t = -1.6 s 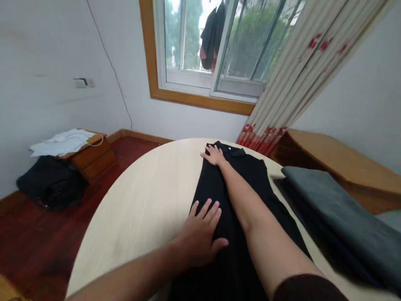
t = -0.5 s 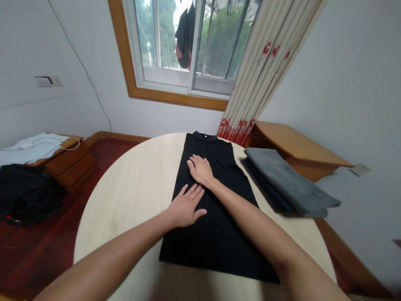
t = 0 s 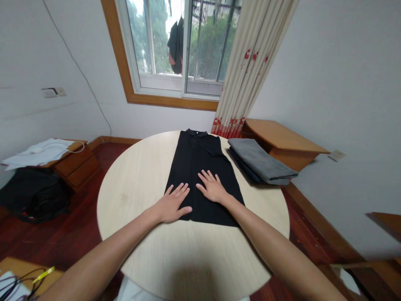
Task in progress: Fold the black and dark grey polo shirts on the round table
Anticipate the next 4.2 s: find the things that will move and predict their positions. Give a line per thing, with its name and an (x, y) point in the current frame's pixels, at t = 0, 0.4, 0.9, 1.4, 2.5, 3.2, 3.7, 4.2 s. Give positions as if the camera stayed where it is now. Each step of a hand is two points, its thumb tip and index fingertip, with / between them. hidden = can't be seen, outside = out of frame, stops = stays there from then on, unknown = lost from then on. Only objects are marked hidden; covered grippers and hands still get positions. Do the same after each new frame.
black polo shirt: (202, 176) (201, 180) (204, 183) (204, 183) (206, 200) (205, 204) (208, 207) (199, 206)
left hand: (191, 210)/(191, 190) (170, 217)/(174, 198) (166, 216)/(167, 215) (167, 220)/(169, 217) (182, 233)/(181, 212) (224, 173)/(222, 168) (235, 166)/(224, 164) (220, 159)/(221, 160)
right hand: (197, 185)/(198, 174) (217, 192)/(218, 181) (191, 222)/(184, 210) (193, 221)/(193, 223) (190, 231)/(188, 209) (253, 220)/(260, 224) (251, 220)/(241, 209) (227, 235)/(222, 218)

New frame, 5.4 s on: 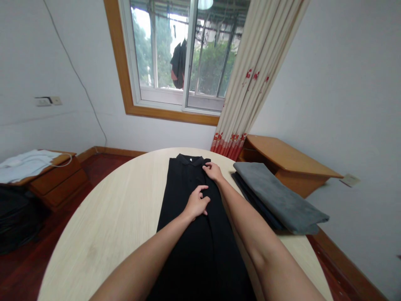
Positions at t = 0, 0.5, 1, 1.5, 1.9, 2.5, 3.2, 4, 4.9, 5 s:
black polo shirt: (195, 224) (197, 227) (197, 229) (193, 215) (193, 215) (189, 227) (190, 234) (190, 234) (190, 249) (192, 248)
left hand: (209, 198)/(208, 188) (206, 204)/(210, 202) (203, 204)/(206, 204) (191, 187)/(187, 179) (185, 184)/(181, 175) (201, 220)/(202, 206) (211, 271)/(217, 260) (188, 261)/(191, 236) (197, 209)/(200, 208) (201, 203)/(203, 201)
right hand: (205, 167)/(205, 165) (200, 169)/(202, 163) (199, 168)/(202, 164) (197, 167)/(201, 162) (197, 174)/(203, 169) (202, 220)/(206, 214) outside (200, 257)/(198, 232) (218, 196)/(217, 194) (228, 198)/(227, 194)

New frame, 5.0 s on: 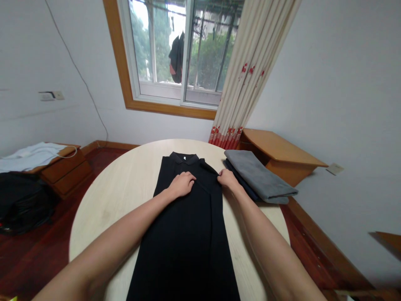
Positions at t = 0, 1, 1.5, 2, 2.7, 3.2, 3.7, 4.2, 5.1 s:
black polo shirt: (186, 217) (190, 214) (191, 213) (191, 213) (188, 213) (181, 213) (180, 212) (182, 199) (182, 197)
left hand: (194, 181)/(196, 181) (217, 165)/(217, 162) (222, 165)/(222, 165) (218, 166)/(220, 166) (208, 156)/(211, 157) (194, 162)/(195, 165) (203, 176)/(202, 168) (197, 158)/(196, 153) (211, 206)/(202, 209)
right hand: (218, 179)/(218, 177) (227, 192)/(226, 190) (230, 192)/(227, 188) (227, 193)/(227, 189) (212, 192)/(212, 185) (197, 192)/(195, 185) (198, 194)/(200, 182) (197, 194)/(198, 184) (210, 203)/(208, 195)

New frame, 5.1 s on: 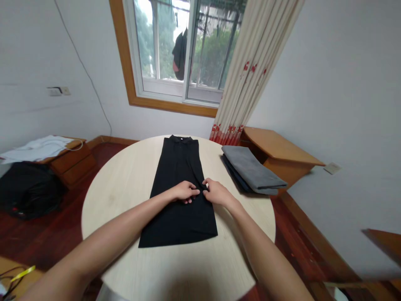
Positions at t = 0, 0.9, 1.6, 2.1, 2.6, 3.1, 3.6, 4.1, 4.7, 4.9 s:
black polo shirt: (180, 186) (179, 187) (179, 189) (175, 207) (179, 192) (179, 193) (182, 187) (180, 193) (180, 196) (178, 197)
left hand: (205, 193)/(197, 197) (195, 222)/(194, 207) (191, 230)/(196, 212) (191, 208)/(197, 197) (192, 207)/(198, 195) (180, 164)/(183, 159) (180, 151)/(178, 146) (177, 163)/(177, 156) (159, 237)/(169, 215) (138, 229)/(156, 222)
right hand: (205, 192)/(203, 184) (211, 245)/(207, 226) (195, 216)/(194, 199) (191, 175)/(191, 167) (187, 158)/(190, 153) (192, 156)/(197, 152) (192, 154)/(197, 150) (193, 165)/(194, 158) (198, 242)/(190, 220) (213, 232)/(202, 220)

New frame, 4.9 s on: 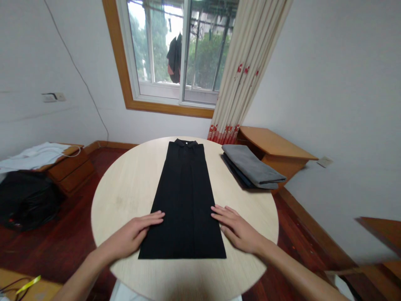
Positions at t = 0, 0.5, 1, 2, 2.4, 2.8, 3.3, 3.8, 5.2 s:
black polo shirt: (185, 196) (185, 197) (188, 223) (182, 185) (183, 183) (183, 182) (184, 184) (182, 187) (185, 208)
left hand: (149, 229)/(166, 221) (149, 229)/(165, 230) (142, 209)/(146, 207) (170, 156)/(167, 153) (166, 163)/(160, 159) (161, 176)/(156, 172) (155, 195)/(153, 189) (151, 201)/(153, 198) (176, 207)/(177, 199)
right hand: (222, 227)/(209, 217) (218, 229)/(210, 228) (243, 223)/(235, 231) (201, 164)/(202, 164) (202, 169)/(206, 168) (206, 175)/(206, 177) (210, 192)/(211, 185) (208, 202)/(213, 194) (193, 207)/(196, 196)

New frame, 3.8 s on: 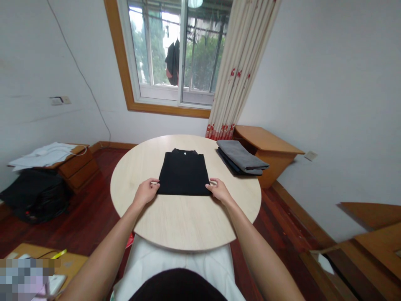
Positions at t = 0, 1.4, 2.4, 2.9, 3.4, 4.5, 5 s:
black polo shirt: (184, 173) (186, 189) (187, 188) (184, 166) (184, 172) (184, 184) (185, 187)
left hand: (159, 184)/(160, 183) (179, 188)/(180, 183) (157, 197)/(170, 193) (169, 161)/(166, 162) (165, 176)/(164, 172) (163, 164)/(159, 163) (175, 177)/(169, 169)
right hand: (205, 185)/(209, 180) (192, 188)/(195, 181) (213, 196)/(205, 191) (204, 162)/(205, 164) (205, 172)/(206, 168) (183, 188)/(195, 189) (190, 183)/(193, 175)

